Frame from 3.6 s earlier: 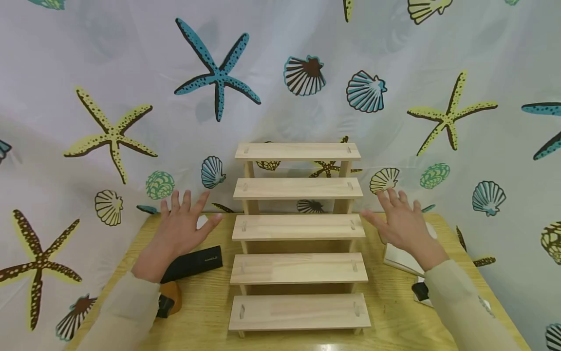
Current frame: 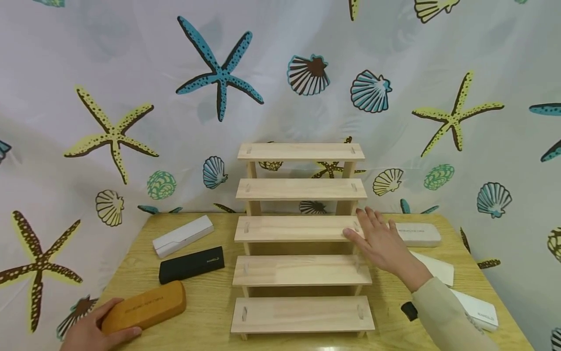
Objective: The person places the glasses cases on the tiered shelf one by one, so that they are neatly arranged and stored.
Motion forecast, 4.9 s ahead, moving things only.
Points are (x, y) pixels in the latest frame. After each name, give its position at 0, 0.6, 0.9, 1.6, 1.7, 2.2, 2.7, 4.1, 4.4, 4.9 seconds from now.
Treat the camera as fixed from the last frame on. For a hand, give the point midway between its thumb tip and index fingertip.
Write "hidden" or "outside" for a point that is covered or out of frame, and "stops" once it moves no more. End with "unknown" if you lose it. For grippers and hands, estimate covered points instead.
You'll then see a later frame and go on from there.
orange glasses case: (145, 307) (150, 283) (159, 264) (187, 226) (193, 222) (218, 196) (236, 181) (307, 145) (313, 144) (329, 145)
left hand: (131, 299) (130, 275) (136, 257) (168, 223) (174, 218) (196, 196) (214, 180) (280, 150) (286, 149) (300, 150)

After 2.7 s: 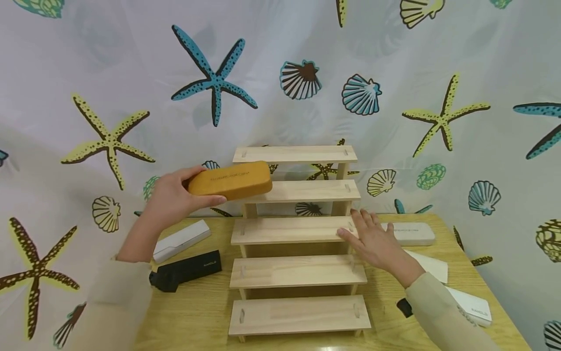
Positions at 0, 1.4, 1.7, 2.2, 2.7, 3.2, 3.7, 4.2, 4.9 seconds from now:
orange glasses case: (230, 182) (299, 147) (305, 147) (322, 147) stops
left hand: (210, 183) (274, 153) (280, 152) (294, 153) (297, 150) (294, 145) (277, 140) (233, 150) (196, 204)

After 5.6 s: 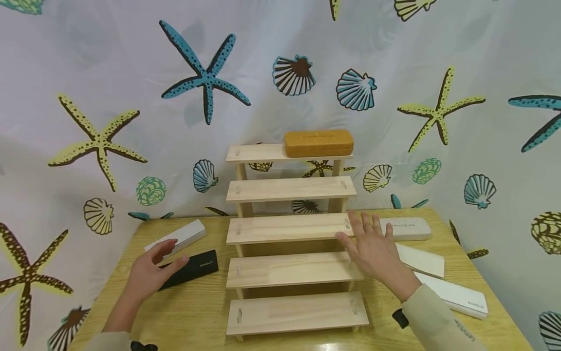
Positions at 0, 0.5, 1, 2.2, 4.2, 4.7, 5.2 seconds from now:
black glasses case: (188, 269) (188, 269) (189, 267) (187, 268) (180, 192) (201, 170) (219, 160)
left hand: (178, 240) (173, 250) (172, 253) (175, 264) (168, 195) (187, 175) (204, 165)

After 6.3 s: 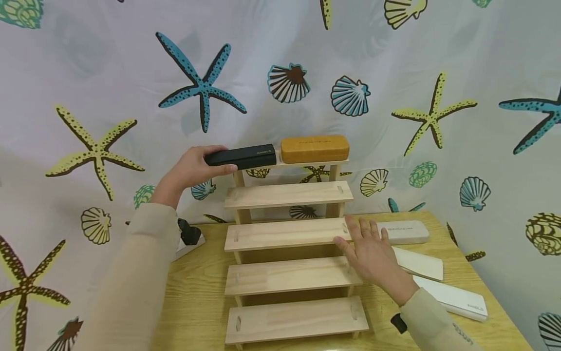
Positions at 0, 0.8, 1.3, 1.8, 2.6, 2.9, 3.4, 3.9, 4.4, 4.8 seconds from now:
black glasses case: (241, 158) (247, 156) (252, 155) stops
white angular glasses case: (188, 246) (188, 246) (188, 246) (188, 246) (188, 246) (188, 246) (188, 246) (188, 246) (172, 247) (172, 248)
left hand: (223, 159) (227, 158) (231, 157) (229, 151) (184, 169) (176, 192) (165, 218) (158, 235) (159, 244) (158, 250)

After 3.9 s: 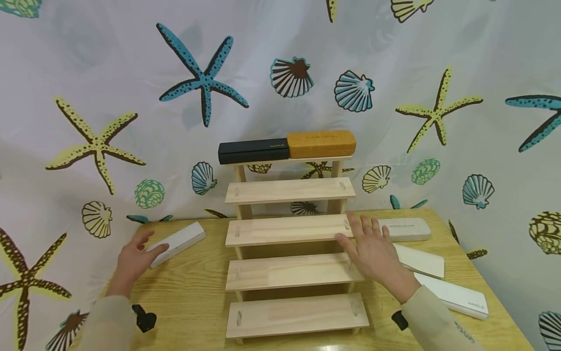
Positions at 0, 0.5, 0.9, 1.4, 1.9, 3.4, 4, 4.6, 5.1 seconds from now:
white angular glasses case: (175, 243) (174, 242) (174, 243) (175, 245) (178, 245) (181, 210) (187, 201) (212, 194) (227, 189)
left hand: (159, 230) (160, 239) (159, 244) (159, 248) (161, 246) (153, 214) (158, 205) (182, 197) (198, 192)

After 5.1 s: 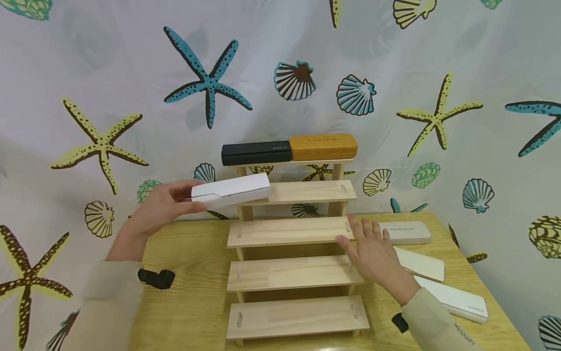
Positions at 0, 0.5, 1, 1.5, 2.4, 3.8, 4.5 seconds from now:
white angular glasses case: (231, 190) (244, 188) (252, 186) (257, 188) stops
left hand: (201, 193) (212, 189) (219, 188) (225, 188) (227, 186) (207, 191) (234, 227)

